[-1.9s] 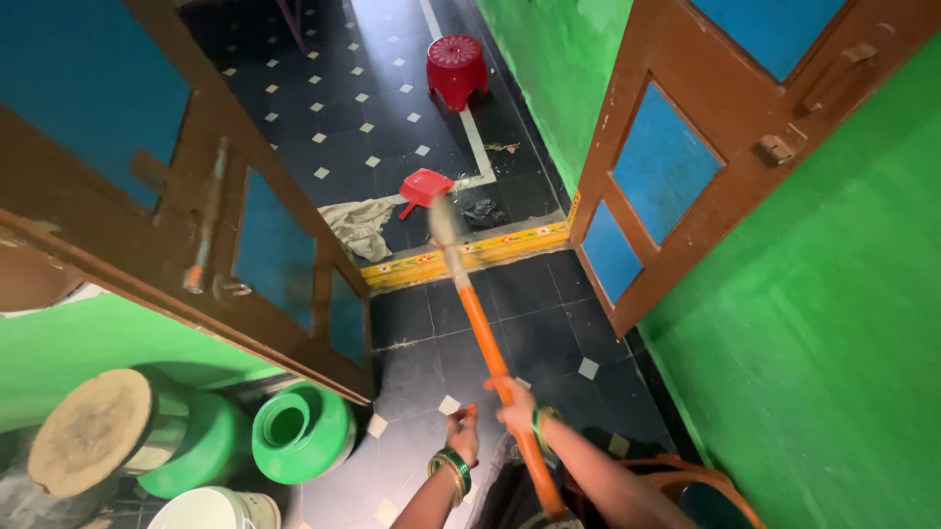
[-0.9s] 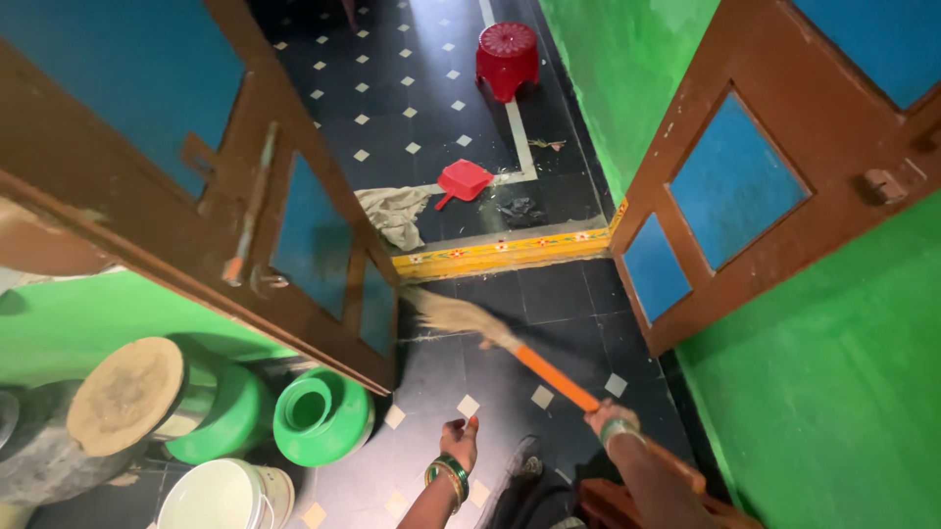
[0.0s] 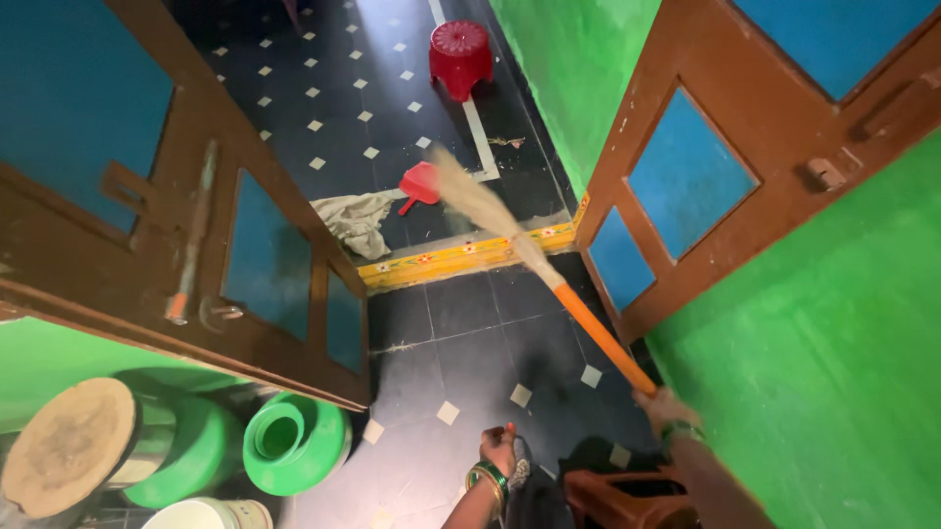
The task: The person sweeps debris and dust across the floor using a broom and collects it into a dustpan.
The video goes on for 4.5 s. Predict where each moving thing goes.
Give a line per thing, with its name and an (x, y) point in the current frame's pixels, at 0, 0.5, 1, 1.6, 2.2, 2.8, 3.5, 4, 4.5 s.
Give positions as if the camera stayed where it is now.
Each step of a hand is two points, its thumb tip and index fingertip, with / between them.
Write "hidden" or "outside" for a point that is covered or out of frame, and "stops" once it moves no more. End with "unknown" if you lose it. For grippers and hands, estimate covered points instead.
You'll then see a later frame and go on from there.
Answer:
grass broom with orange handle: (566, 297) (523, 373) (516, 359) (578, 319) (500, 349) (517, 358) (528, 373) (476, 345) (547, 344)
left hand: (516, 413)/(501, 418) (493, 430)/(482, 436) (480, 431)/(471, 438) (488, 429)/(480, 436) (476, 443)/(466, 452) (470, 442)/(460, 451) (476, 450)/(466, 460) (453, 443)/(445, 453) (443, 421)/(434, 432)
right hand: (659, 403)/(632, 383) (533, 452)/(520, 425) (609, 458)/(586, 442) (633, 452)/(620, 421) (528, 447)/(516, 426) (589, 437)/(568, 421) (523, 454)/(510, 433) (529, 452)/(511, 427) (604, 424)/(590, 401)

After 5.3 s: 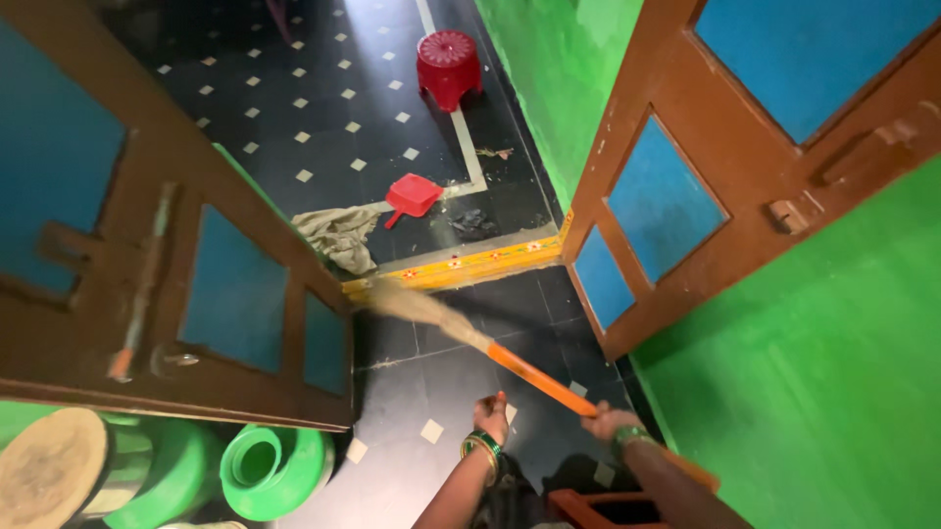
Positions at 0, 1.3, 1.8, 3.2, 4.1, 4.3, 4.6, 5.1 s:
grass broom with orange handle: (503, 356) (430, 397) (411, 330) (385, 282) (395, 227) (394, 256) (401, 194) (343, 144)
red plastic dustpan: (413, 195) (413, 195) (413, 195) (413, 195) (413, 195) (413, 195) (381, 127) (430, 125)
left hand: (504, 384)/(494, 391) (388, 425)/(393, 440) (385, 429)/(396, 452) (421, 463)/(414, 455) (505, 327)/(491, 324) (491, 302)/(481, 311) (466, 269)/(461, 274) (451, 216)/(436, 209)
right hand: (590, 426)/(589, 411) (410, 464)/(421, 441) (401, 426)/(411, 409) (379, 402)/(394, 363) (441, 302)/(435, 279) (433, 300)/(433, 288) (416, 248)/(422, 232) (408, 204)/(391, 182)

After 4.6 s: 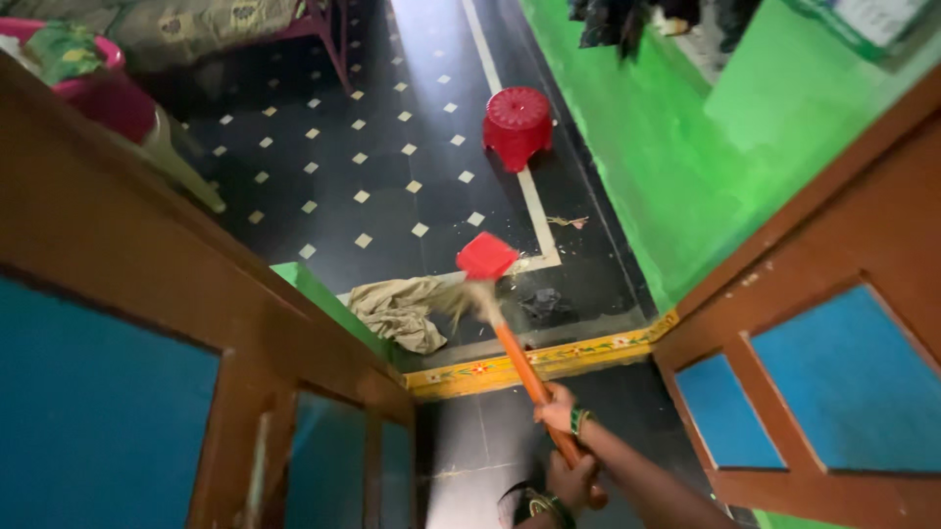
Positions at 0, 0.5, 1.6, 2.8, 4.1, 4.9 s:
grass broom with orange handle: (506, 338) (441, 276) (398, 281) (433, 166) (455, 273) (412, 240)
crumpled beige cloth: (401, 312) (401, 312) (394, 322) (441, 252) (470, 438) (470, 438)
red plastic dustpan: (485, 257) (510, 206) stops
left hand: (593, 456)/(581, 450) (577, 388)/(552, 367) (414, 310)/(417, 318) (406, 210)/(399, 207) (566, 285)/(578, 294) (533, 268)/(545, 272)
right hand: (526, 412)/(528, 385) (518, 359)/(496, 327) (464, 271)/(443, 281) (488, 210)/(488, 189) (525, 311)/(497, 279) (483, 280)/(474, 275)

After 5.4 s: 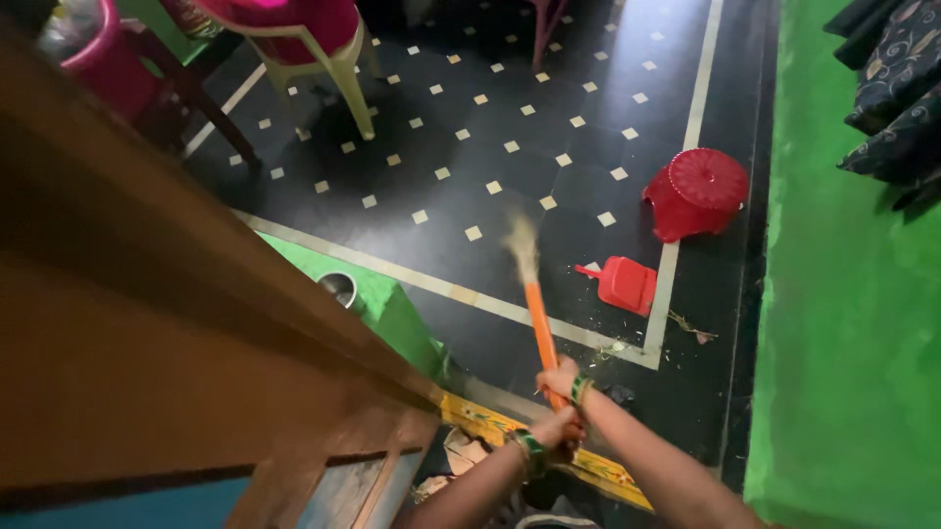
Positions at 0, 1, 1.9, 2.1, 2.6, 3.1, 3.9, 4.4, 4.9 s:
grass broom with orange handle: (535, 301) (498, 213) (433, 151) (470, 109) (419, 65) (497, 49) (445, 10) outside (534, 39)
left hand: (581, 408)/(585, 424) (560, 268)/(564, 278) (497, 182)/(493, 192) (506, 165)/(505, 174) (482, 121)/(477, 124) (485, 105)/(485, 111) (469, 45)/(467, 53) (488, 40)/(492, 49) (438, 89)/(443, 97)
right hand: (535, 375)/(539, 376) (517, 273)/(515, 271) (463, 190)/(464, 191) (470, 156)/(473, 157) (447, 117)/(448, 115) (472, 89)/(476, 90) (441, 42)/(440, 43) (457, 35)/(462, 39) (461, 66)/(477, 76)

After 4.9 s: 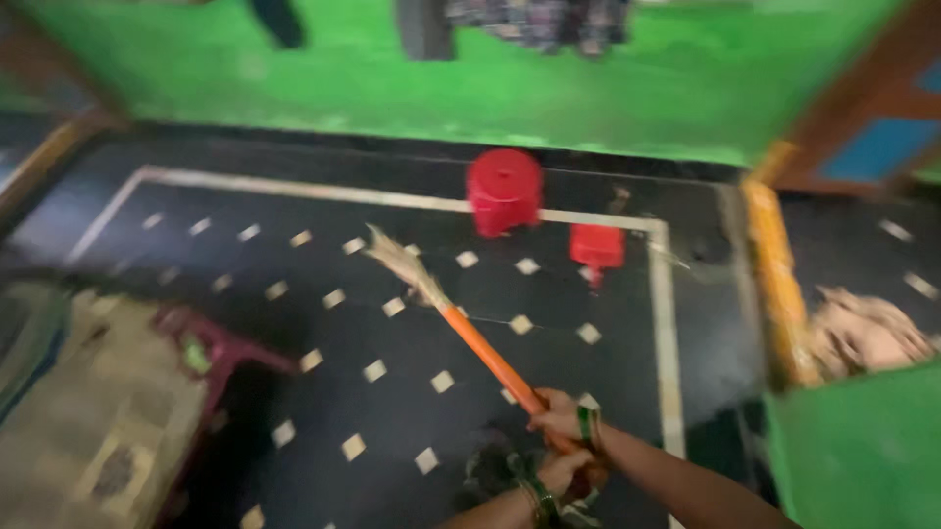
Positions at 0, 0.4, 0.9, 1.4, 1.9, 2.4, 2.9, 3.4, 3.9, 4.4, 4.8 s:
grass broom with orange handle: (459, 323) (656, 364) outside outside (693, 452) outside (633, 454) outside outside outside (783, 474)
left hand: (591, 446)/(595, 437) outside outside outside outside outside outside outside outside outside outside
right hand: (529, 423)/(523, 399) (621, 479)/(633, 454) outside outside outside outside outside outside outside outside outside

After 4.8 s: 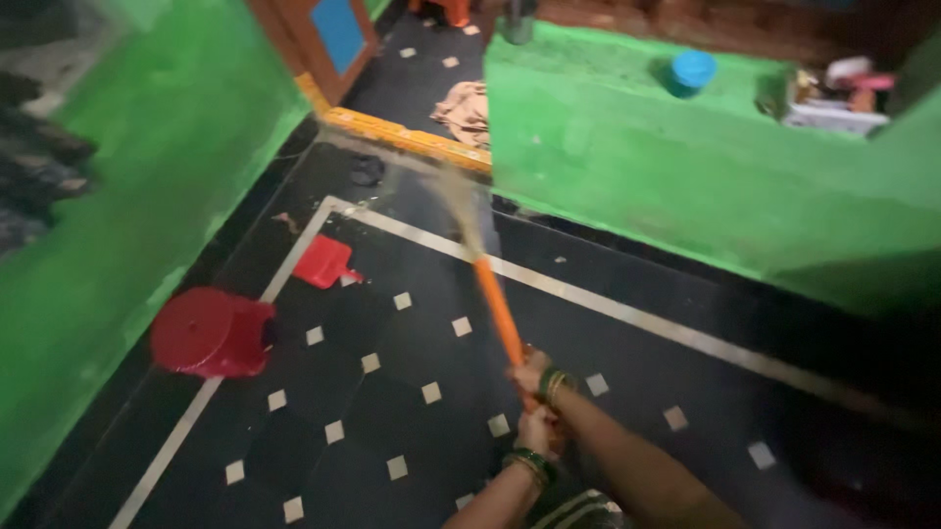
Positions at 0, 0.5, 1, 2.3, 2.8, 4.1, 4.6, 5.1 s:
grass broom with orange handle: (487, 279) (406, 318) (440, 222) (396, 182) (353, 111) (371, 106) (346, 69) (281, 111)
crumpled black plastic bag: (366, 170) (366, 170) (366, 170) (366, 170) (366, 170) (366, 170) (366, 170) (153, 116)
left hand: (548, 408)/(549, 402) (498, 361)/(505, 359) (504, 302)/(514, 307) (436, 231)/(449, 236) (475, 168)/(483, 176) (449, 126)/(456, 130) (408, 87)/(414, 90) (394, 83)/(400, 83)
right hand: (510, 376)/(520, 348) (460, 369)/(460, 357) (468, 291)/(474, 285) (418, 239)/(424, 242) (423, 162)/(419, 140) (416, 140)/(422, 139) (385, 106)/(389, 106) (365, 105)/(352, 108)

